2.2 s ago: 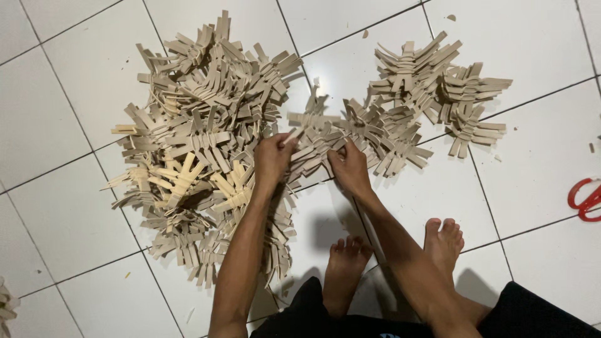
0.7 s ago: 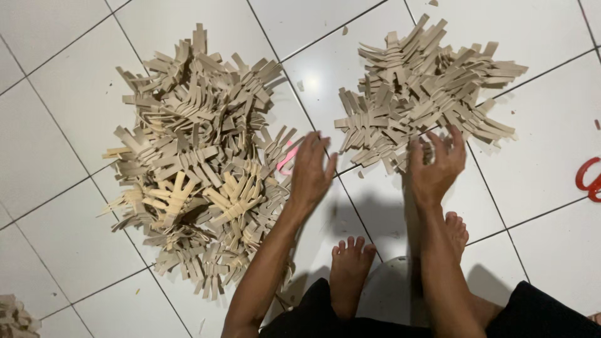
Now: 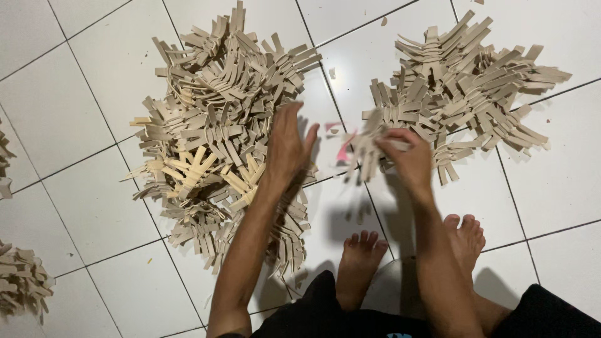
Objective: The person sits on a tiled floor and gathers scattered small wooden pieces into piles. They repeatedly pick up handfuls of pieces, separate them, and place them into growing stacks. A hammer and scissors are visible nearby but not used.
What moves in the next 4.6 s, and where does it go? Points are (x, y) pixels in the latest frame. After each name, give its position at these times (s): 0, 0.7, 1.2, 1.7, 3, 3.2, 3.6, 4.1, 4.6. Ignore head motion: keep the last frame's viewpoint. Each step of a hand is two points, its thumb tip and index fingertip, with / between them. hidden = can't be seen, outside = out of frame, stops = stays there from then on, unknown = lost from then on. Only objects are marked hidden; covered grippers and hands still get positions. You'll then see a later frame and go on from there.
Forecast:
pink foam scrap: (346, 148) (435, 71) stops
beige woven strip piece: hidden hidden hidden hidden (338, 134) (346, 155) (338, 160) (345, 169) (346, 187)
left hand: (315, 125)/(301, 101) (320, 183)/(335, 168) (300, 169)/(290, 166) (301, 188)/(294, 182) (312, 153)/(326, 126) (327, 184)/(335, 149) (299, 129)/(286, 116) (293, 129)/(288, 124) (303, 138)/(302, 141)
right hand: (380, 144)/(382, 139) (351, 162)/(371, 133) (363, 186)/(363, 183) (335, 172)/(342, 157) (476, 133)/(512, 124) (417, 131)/(426, 122) (340, 171)/(356, 140) (354, 175)/(364, 157) (366, 176)/(366, 176)

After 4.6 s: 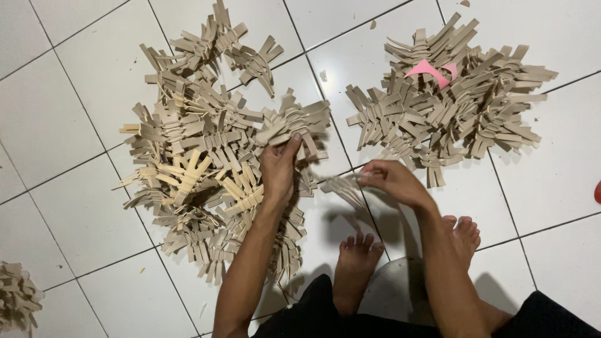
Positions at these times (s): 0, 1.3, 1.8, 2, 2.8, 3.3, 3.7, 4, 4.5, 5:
pink foam scrap: (428, 70) (428, 70) (428, 70) (428, 70) (428, 70) (435, 73) (492, 32) stops
bunch of beige woven strip pieces: hidden hidden hidden hidden hidden hidden hidden hidden (302, 154) (325, 155)
bunch of beige woven strip pieces: hidden (305, 131) (337, 173) (370, 162) (480, 115) (463, 121) hidden hidden hidden hidden
left hand: (298, 140)/(297, 143) (301, 140)/(293, 133) (324, 161)/(322, 148) (355, 138)/(354, 130) (411, 104)/(405, 83) (424, 174)/(429, 130) (420, 151)/(418, 135) (296, 158)/(264, 135) (341, 195)/(350, 169) (307, 169)/(300, 158)
right hand: (362, 176)/(362, 176) (331, 166)/(342, 146) (359, 179)/(357, 172) (379, 173)/(378, 165) (500, 120)/(508, 110) (442, 139)/(467, 115) (509, 125)/(534, 110) (317, 146)/(334, 122) (413, 137)/(408, 145) (330, 167)/(335, 157)

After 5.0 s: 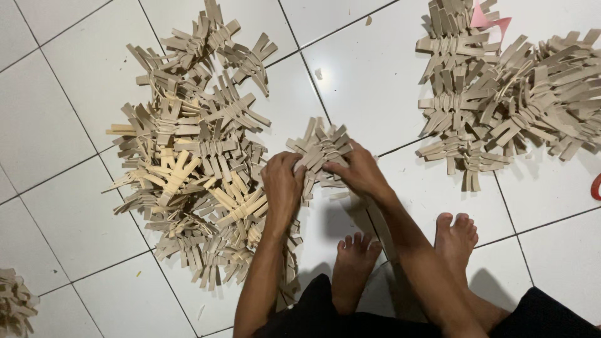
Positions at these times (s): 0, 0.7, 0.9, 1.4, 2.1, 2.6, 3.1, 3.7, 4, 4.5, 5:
beige woven strip piece: hidden hidden (310, 169) (315, 149) (321, 130) stops
beige woven strip piece: (350, 185) (353, 189) (353, 189) (353, 189) (356, 185) (339, 168) (344, 176) (337, 168) (341, 174) (335, 176) (341, 173)
bunch of beige woven strip pieces: (321, 152) (351, 153) (381, 131) (370, 113) (409, 114) stops
left hand: (304, 167)/(296, 156) (315, 153)/(317, 145) (308, 155)/(293, 143) (308, 154)/(307, 151) (348, 189)/(338, 179) (332, 168)/(323, 160) (338, 176)/(335, 173) (333, 172)/(333, 171) (337, 177)/(337, 177) (333, 168)/(334, 166) (331, 170)/(331, 167)
right hand: (326, 164)/(332, 153) (344, 164)/(350, 152) (365, 148)/(370, 142) (364, 127)/(380, 112) (367, 190)/(377, 179) (365, 164)/(368, 158) (352, 166)/(352, 165) (350, 172)/(346, 167) (354, 180)/(358, 182) (346, 174)/(345, 173) (350, 169)/(348, 166)

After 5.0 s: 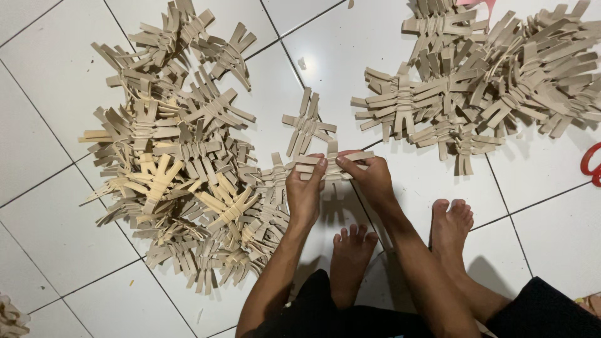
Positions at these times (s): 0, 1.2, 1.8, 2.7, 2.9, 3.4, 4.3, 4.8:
beige woven strip piece: (332, 166) (330, 156) (330, 156) (328, 154) (331, 160) (422, 120) (432, 80) (432, 80)
left hand: (322, 163)/(322, 159) (321, 162)/(318, 168) (317, 165)/(318, 165) (314, 161)/(315, 154) (319, 160)/(324, 166) (309, 144)/(291, 132) (297, 197)/(291, 191) (338, 207)/(325, 191)
right hand: (340, 160)/(338, 158) (342, 157)/(339, 155) (343, 154)/(340, 164) (342, 158)/(338, 158) (342, 158)/(339, 152) (441, 134)/(451, 133) (375, 132)/(373, 131) (336, 154)/(342, 154)

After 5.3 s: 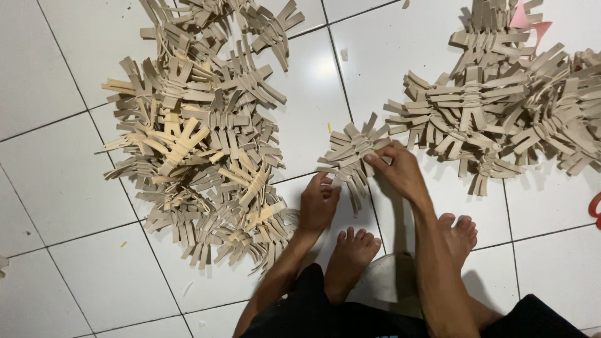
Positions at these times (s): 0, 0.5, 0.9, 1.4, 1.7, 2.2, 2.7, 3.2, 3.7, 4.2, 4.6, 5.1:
bunch of beige woven strip pieces: (355, 152) (462, 108) (487, 91) (487, 91) (487, 91) (487, 91) (487, 91) hidden hidden hidden hidden hidden
bunch of beige woven strip pieces: hidden hidden (314, 196) (333, 184) (346, 153) (347, 164) (358, 158) (455, 149) (550, 155) hidden hidden hidden
left hand: (338, 186)/(329, 173) (277, 214)/(255, 207) (315, 211)/(275, 197) (304, 191)/(302, 183) (305, 158)/(302, 152) (314, 137)/(310, 136) (332, 155)/(333, 149) (346, 152)/(357, 156) (342, 178)/(346, 175) (261, 215)/(255, 208) (280, 206)/(264, 200) (263, 199)/(265, 192)
right hand: (368, 157)/(373, 162) (464, 131)/(477, 127) (327, 191)/(329, 169) (358, 162)/(362, 166) (368, 160)/(378, 157) (356, 176)/(367, 165) (368, 160)/(366, 156) (466, 150)/(473, 146) (556, 171)/(595, 185) (519, 133)/(542, 132) (306, 176)/(287, 158) (353, 152)/(353, 157)

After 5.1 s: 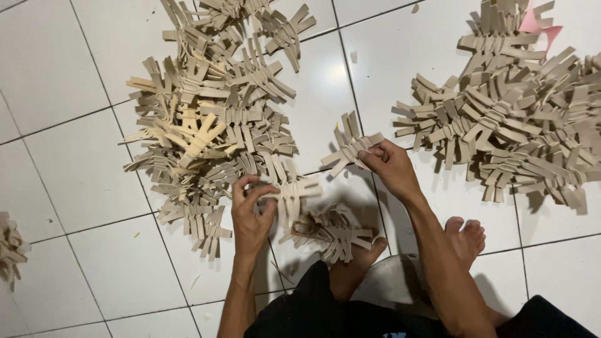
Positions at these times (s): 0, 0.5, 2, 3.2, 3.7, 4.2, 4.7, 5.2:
bunch of beige woven strip pieces: (352, 148) (358, 158) (345, 168) (442, 149) hidden hidden hidden hidden
bunch of beige woven strip pieces: (331, 233) (331, 233) (331, 233) (331, 233) (315, 229) (320, 196) (320, 204) (353, 196)
left hand: (274, 196)/(277, 190) (327, 161)/(324, 140) (272, 190)/(266, 183) (415, 148)/(398, 117) (303, 223)/(286, 201) (303, 190)/(298, 196) (295, 192)/(293, 198) (341, 188)/(341, 183)
right hand: (363, 153)/(363, 158) (389, 156)/(388, 149) (364, 161)/(364, 158) (565, 164)/(594, 162) (328, 232)/(331, 207) (383, 168)/(382, 163) (347, 207)/(351, 202) (357, 197)/(353, 184)

